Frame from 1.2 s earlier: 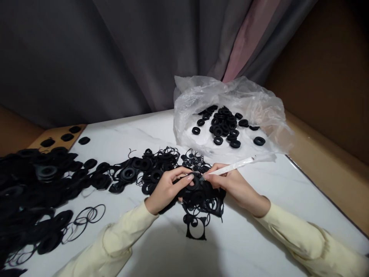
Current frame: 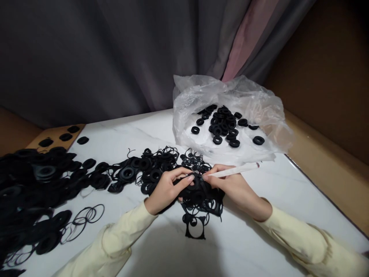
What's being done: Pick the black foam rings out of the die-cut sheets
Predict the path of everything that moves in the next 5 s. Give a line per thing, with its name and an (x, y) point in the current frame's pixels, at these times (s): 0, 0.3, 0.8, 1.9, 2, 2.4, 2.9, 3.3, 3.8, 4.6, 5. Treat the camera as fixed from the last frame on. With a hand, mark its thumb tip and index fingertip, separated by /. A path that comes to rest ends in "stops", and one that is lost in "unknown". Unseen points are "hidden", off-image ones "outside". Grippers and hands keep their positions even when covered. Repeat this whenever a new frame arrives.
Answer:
white pen-shaped craft knife: (231, 172) (234, 173) (231, 188) (241, 184) (243, 186) (238, 193) (230, 183) (226, 188) (226, 186) (225, 184) (232, 175)
black die-cut foam sheet: (196, 190) (197, 191) (196, 192) (196, 190) (197, 190) (196, 192) (195, 188) (185, 192) (177, 191) (175, 190) (191, 186)
black foam ring: hidden hidden hidden hidden hidden (190, 179) (181, 185) (166, 186) (148, 184) (152, 141) (151, 140)
left hand: (195, 178)/(196, 177) (198, 179)/(198, 179) (197, 182)/(197, 183) (193, 183)/(186, 180) (196, 183)/(188, 179) (196, 182)/(188, 183) (185, 189)/(182, 192) (159, 186)/(149, 194) (143, 184)/(142, 186) (158, 131)/(157, 136) (188, 179)/(189, 167)
right hand: (205, 176)/(209, 181) (206, 176)/(208, 180) (205, 180)/(203, 184) (206, 177)/(207, 181) (207, 178)/(207, 182) (204, 184)/(203, 188) (208, 176)/(210, 185) (206, 180)/(213, 189) (204, 178)/(202, 182) (204, 177)/(202, 181) (203, 175)/(203, 178)

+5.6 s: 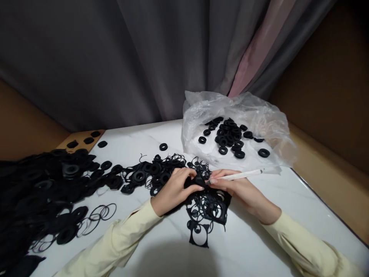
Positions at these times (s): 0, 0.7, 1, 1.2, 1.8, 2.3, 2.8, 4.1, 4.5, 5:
white pen-shaped craft knife: (237, 176) (232, 177) (236, 175) (237, 175) (237, 175) (236, 174) (236, 187) (236, 186) (241, 180) (241, 181)
left hand: (203, 187)/(197, 179) (201, 181)/(195, 173) (203, 182)/(200, 171) (203, 181)/(201, 172) (202, 181)/(201, 171) (202, 181)/(201, 172) (201, 184)/(198, 173) (203, 181)/(200, 171) (196, 178)/(188, 169) (202, 181)/(197, 185)
right hand: (213, 181)/(213, 181) (211, 184)/(214, 186) (211, 181)/(214, 184) (211, 181)/(213, 184) (212, 181)/(214, 184) (212, 180)/(214, 183) (210, 183)/(210, 190) (210, 182)/(211, 189) (213, 177)/(213, 183) (212, 179)/(212, 183)

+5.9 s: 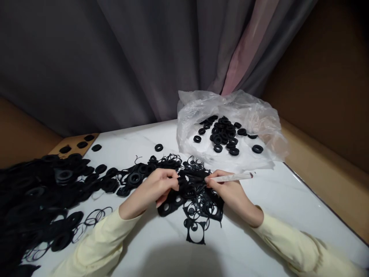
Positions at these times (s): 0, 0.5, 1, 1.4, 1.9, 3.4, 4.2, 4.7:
black die-cut foam sheet: (188, 190) (181, 193) (181, 194) (195, 187) (192, 188) (194, 189) stops
black foam ring: (181, 182) (144, 146) (144, 151) (144, 155) stops
left hand: (180, 185)/(175, 190) (142, 152)/(145, 147) (161, 163)/(165, 159) (194, 195)/(194, 173) (193, 190)/(191, 179) (196, 187)/(195, 175) stops
right hand: (208, 180)/(208, 183) (208, 178)/(209, 182) (206, 182)/(208, 185) (210, 183)/(214, 185) (212, 181)/(216, 183) (206, 179)/(211, 182) stops

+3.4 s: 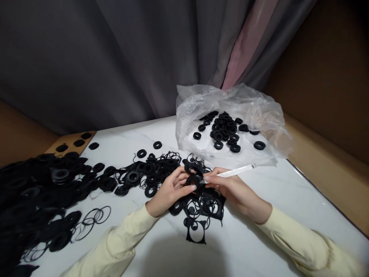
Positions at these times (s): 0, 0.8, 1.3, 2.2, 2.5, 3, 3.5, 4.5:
white pen-shaped craft knife: (230, 173) (233, 172) (233, 173) (231, 188) (227, 188) (230, 188) (233, 177) (227, 170)
black die-cut foam sheet: (193, 189) (194, 190) (193, 190) (195, 188) (196, 186) (196, 186) (196, 186) (186, 196)
left hand: (195, 186)/(194, 173) (196, 186)/(193, 176) (197, 185)/(193, 176) (196, 189)/(192, 171) (197, 194)/(193, 173) (194, 187)/(190, 166) (197, 187)/(189, 181) (190, 180)/(185, 189)
right hand: (206, 178)/(210, 181) (206, 177)/(210, 182) (205, 177)/(209, 182) (204, 181)/(204, 189) (204, 181)/(202, 189) (205, 178)/(203, 183) (205, 176)/(206, 181) (209, 174)/(212, 174)

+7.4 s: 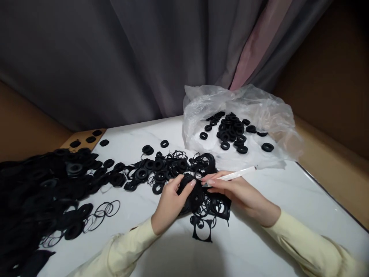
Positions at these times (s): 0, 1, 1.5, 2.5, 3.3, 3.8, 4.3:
white pen-shaped craft knife: (232, 176) (233, 187) (231, 195) (229, 225) (225, 227) (226, 215) (229, 209)
left hand: (194, 181)/(189, 190) (195, 184)/(193, 185) (197, 182)/(196, 188) (197, 180)/(198, 187) (197, 188)/(201, 193) (199, 193)/(195, 204) (196, 187)/(199, 192)
right hand: (211, 181)/(210, 181) (205, 182)/(205, 188) (205, 182)/(201, 186) (209, 195)/(203, 183) (209, 197)/(202, 184) (207, 192)/(198, 188) (206, 192)/(200, 196)

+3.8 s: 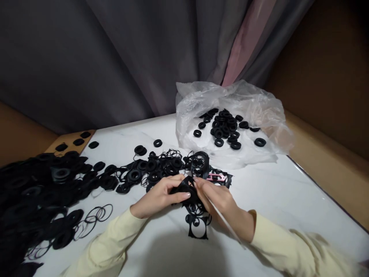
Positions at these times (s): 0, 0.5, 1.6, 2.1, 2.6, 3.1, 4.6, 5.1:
white pen-shaped craft knife: (220, 214) (222, 207) (222, 213) (222, 206) (224, 189) (220, 195) (203, 168) (210, 173)
black die-cut foam sheet: (187, 191) (189, 192) (195, 198) (194, 194) (197, 192) (186, 189) (188, 194) (188, 192)
black foam ring: hidden hidden (191, 187) (193, 196) (189, 190) (173, 190) (175, 166) (144, 152)
left hand: (192, 193)/(188, 204) (189, 188)/(192, 192) (194, 191)/(190, 193) (197, 199)/(191, 204) (192, 193)/(183, 201) (172, 200)/(168, 205) (181, 166)/(168, 181) (149, 144)/(142, 155)
right hand: (201, 192)/(191, 188) (199, 192)/(194, 196) (200, 193)/(194, 191) (202, 191)/(201, 198) (205, 180)/(212, 191) (202, 183)/(208, 193) (183, 186)/(185, 187) (190, 187)/(192, 191)

